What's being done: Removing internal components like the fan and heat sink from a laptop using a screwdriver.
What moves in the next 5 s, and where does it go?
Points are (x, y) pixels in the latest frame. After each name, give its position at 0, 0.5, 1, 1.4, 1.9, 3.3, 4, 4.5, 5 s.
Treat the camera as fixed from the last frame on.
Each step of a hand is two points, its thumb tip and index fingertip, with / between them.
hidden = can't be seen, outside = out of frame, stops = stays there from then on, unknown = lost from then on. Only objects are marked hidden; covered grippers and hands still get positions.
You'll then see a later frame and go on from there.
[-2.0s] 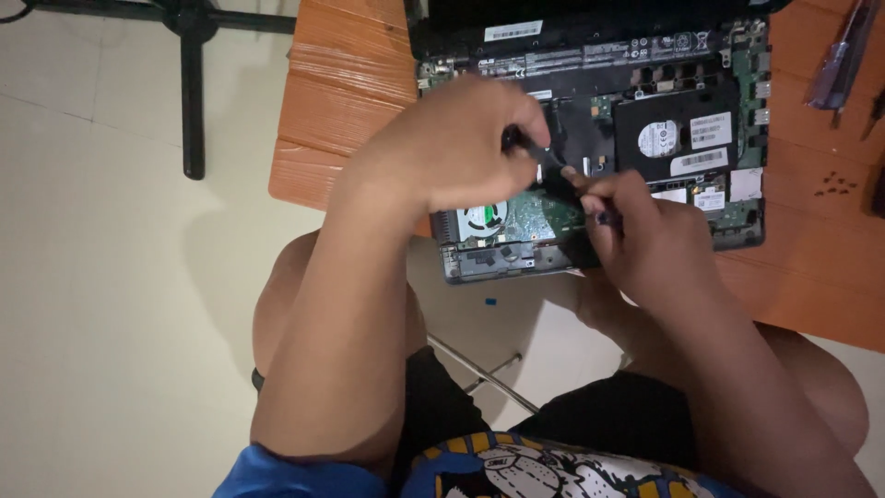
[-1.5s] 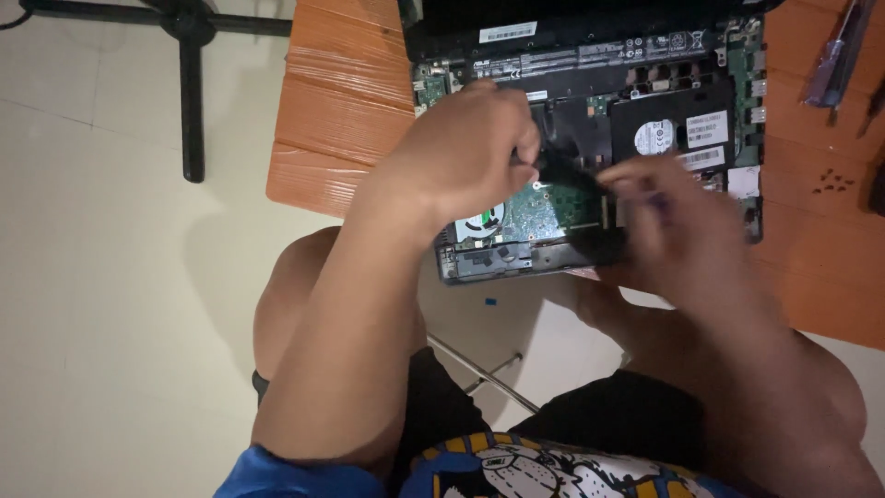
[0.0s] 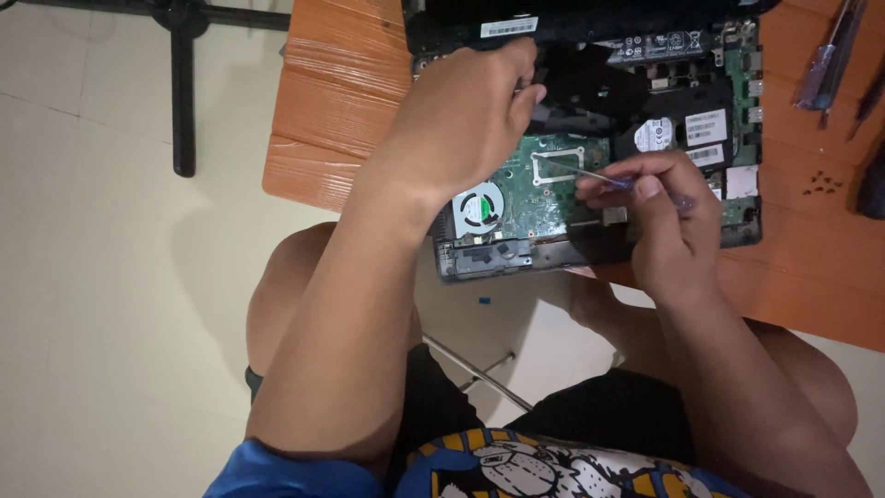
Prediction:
screwdriver with clear purple handle: (625, 184) (630, 170) (628, 169) (629, 170) (627, 170) (622, 178) (620, 172) (628, 169) (659, 167)
right hand: (645, 176)/(617, 172) (642, 161)/(632, 158) (638, 166)/(628, 157) (640, 171)/(628, 160) (638, 171)/(627, 160) (627, 176)/(621, 171) (631, 172)/(622, 163) (638, 169)/(630, 158) (666, 170)/(657, 149)

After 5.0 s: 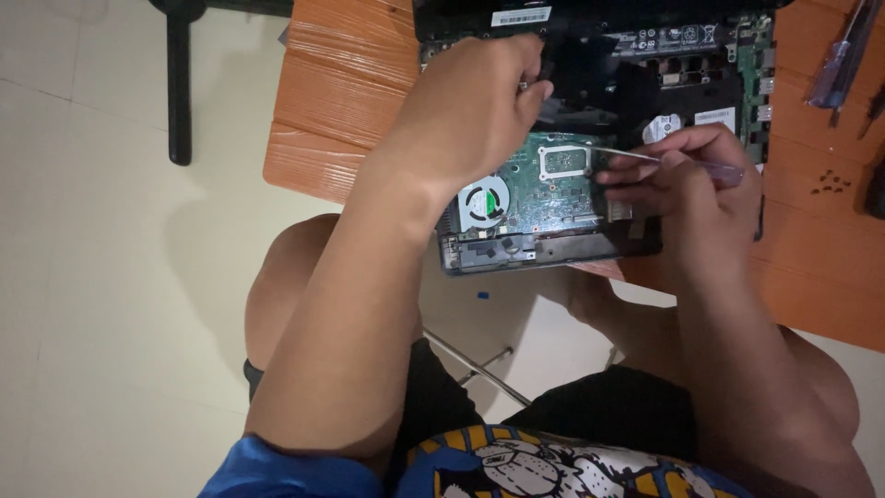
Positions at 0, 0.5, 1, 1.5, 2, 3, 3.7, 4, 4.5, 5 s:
screwdriver with clear purple handle: (666, 162) (697, 158) (642, 198) (625, 205) (617, 210) (592, 230) (692, 174) (715, 151) (663, 184) (632, 202)
right hand: (673, 166)/(665, 143) (710, 155)/(699, 142) (647, 179)/(632, 190) (630, 188)/(612, 198) (612, 198)/(605, 207) (586, 224)/(573, 230) (709, 170)/(701, 169) (731, 167)/(725, 143) (671, 174)/(653, 181) (617, 196)/(607, 196)

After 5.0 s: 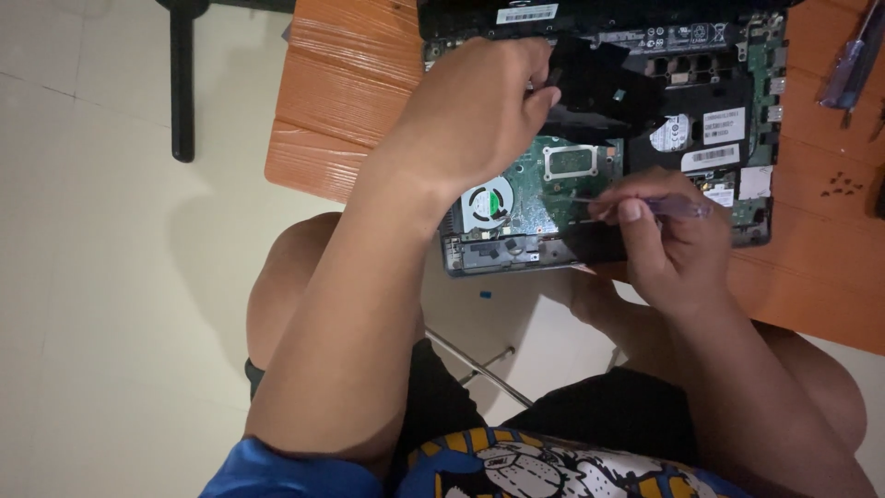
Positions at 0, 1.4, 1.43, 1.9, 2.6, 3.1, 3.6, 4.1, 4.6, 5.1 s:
screwdriver with clear purple handle: (642, 205) (599, 231) (598, 231) (591, 229) (567, 237) (566, 241) (572, 248) (572, 248) (577, 252) (576, 254)
right hand: (626, 199)/(616, 198) (585, 240)/(579, 227) (585, 241)/(577, 227) (583, 244)/(572, 227) (563, 253)/(547, 234) (564, 256)/(545, 237) (571, 263)/(550, 249) (574, 262)/(553, 248) (579, 266)/(556, 251) (574, 267)/(554, 257)

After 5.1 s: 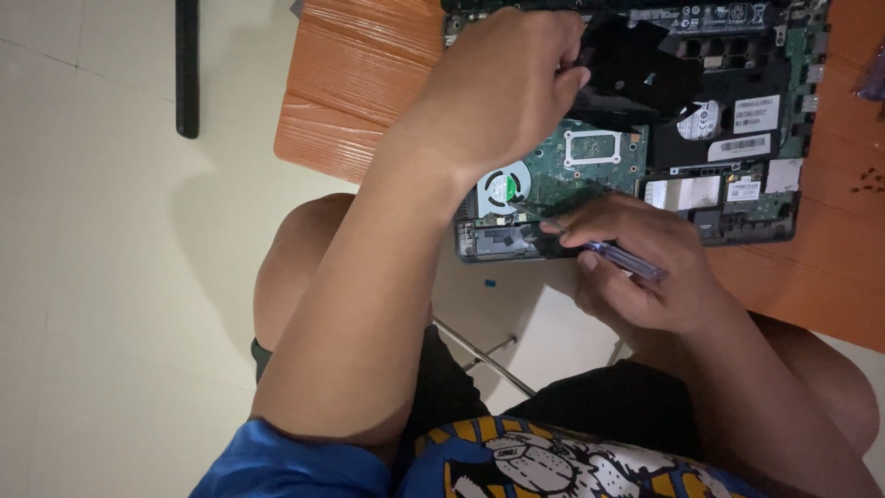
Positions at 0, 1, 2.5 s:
screwdriver with clear purple handle: (592, 242) (629, 219) (646, 186)
left hand: (569, 79)/(559, 81) (567, 80)/(559, 80) (568, 70)/(570, 54)
right hand: (589, 255)/(569, 244) (620, 234)/(612, 217) (631, 192)/(629, 174)

